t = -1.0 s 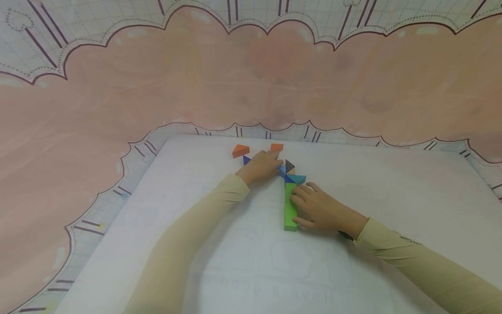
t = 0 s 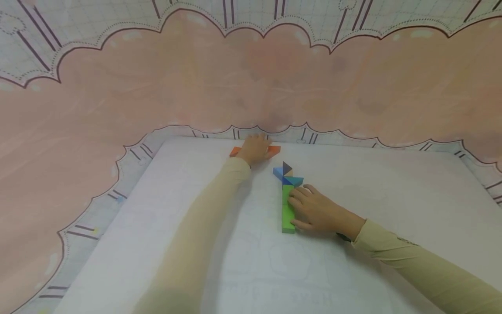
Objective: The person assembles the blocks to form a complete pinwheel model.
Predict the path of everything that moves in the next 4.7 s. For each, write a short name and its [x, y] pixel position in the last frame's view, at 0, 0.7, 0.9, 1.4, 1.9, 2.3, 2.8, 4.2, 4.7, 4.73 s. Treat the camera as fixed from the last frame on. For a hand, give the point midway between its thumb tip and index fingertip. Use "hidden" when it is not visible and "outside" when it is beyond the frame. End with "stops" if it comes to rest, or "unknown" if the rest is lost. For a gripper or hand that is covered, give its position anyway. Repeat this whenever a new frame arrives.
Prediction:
orange triangular block: [272, 151] [262, 159] [260, 164] [263, 180] [272, 177] [272, 177] [265, 182] [268, 183] stops
left hand: [267, 147] [258, 157] [254, 163] [257, 178] [264, 176] [265, 176] [258, 182] [260, 180] [268, 181] [269, 181]

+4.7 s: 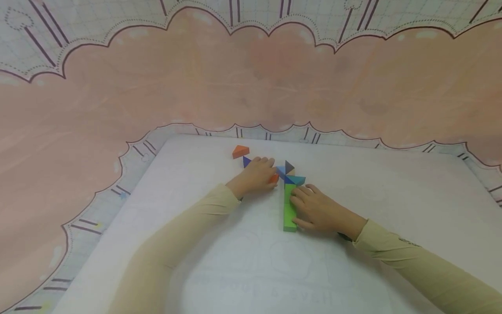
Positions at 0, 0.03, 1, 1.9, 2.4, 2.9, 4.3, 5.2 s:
left hand: [271, 179] [271, 179] [270, 179] [270, 175] [273, 171] [276, 171] [269, 172] [253, 166]

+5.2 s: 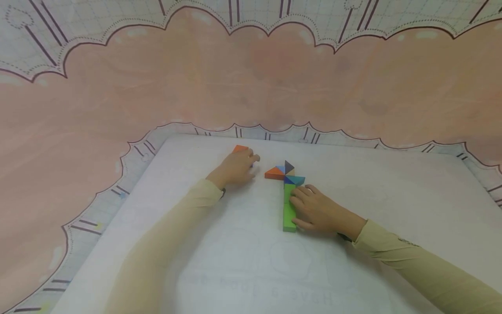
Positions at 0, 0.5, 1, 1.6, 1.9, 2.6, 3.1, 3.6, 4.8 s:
dark blue triangular block: [245, 160] [245, 160] [245, 160] [248, 162] [248, 164] [264, 188] [261, 181] [262, 181] [267, 187]
left hand: [252, 167] [239, 158] [235, 156] [240, 159] [241, 160] [255, 184] [253, 180] [259, 182] [260, 184]

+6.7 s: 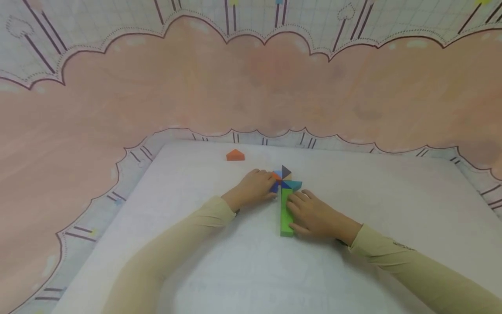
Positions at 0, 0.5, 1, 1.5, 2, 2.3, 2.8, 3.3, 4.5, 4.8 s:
orange triangular block: [235, 155] [235, 155] [235, 155] [235, 155] [235, 155] [236, 156] [237, 156] [238, 176] [265, 201] [271, 202]
left hand: [270, 189] [267, 188] [269, 187] [266, 187] [260, 177] [241, 151] [228, 152] [233, 172] [260, 200] [267, 200]

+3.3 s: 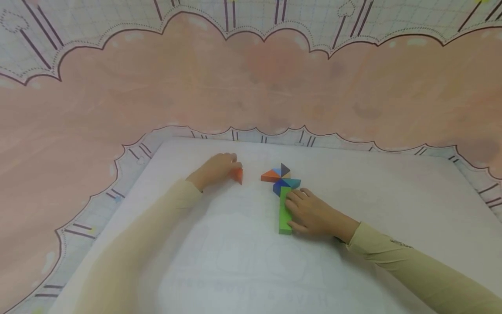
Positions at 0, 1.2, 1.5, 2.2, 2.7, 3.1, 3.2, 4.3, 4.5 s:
orange triangular block: [237, 174] [264, 200] [270, 200] [269, 201] [269, 201] [269, 201] [269, 201] [274, 195] [274, 192]
left hand: [232, 170] [259, 199] [266, 199] [271, 183] [271, 185] [266, 184] [265, 189] [270, 195] [268, 194]

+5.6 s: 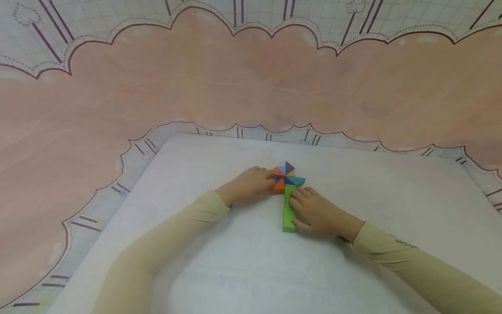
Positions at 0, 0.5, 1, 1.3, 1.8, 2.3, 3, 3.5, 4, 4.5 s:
orange triangular block: [278, 186] [278, 185] [278, 185] [278, 185] [278, 185] [278, 185] [269, 186] [269, 187] [272, 192] [273, 191]

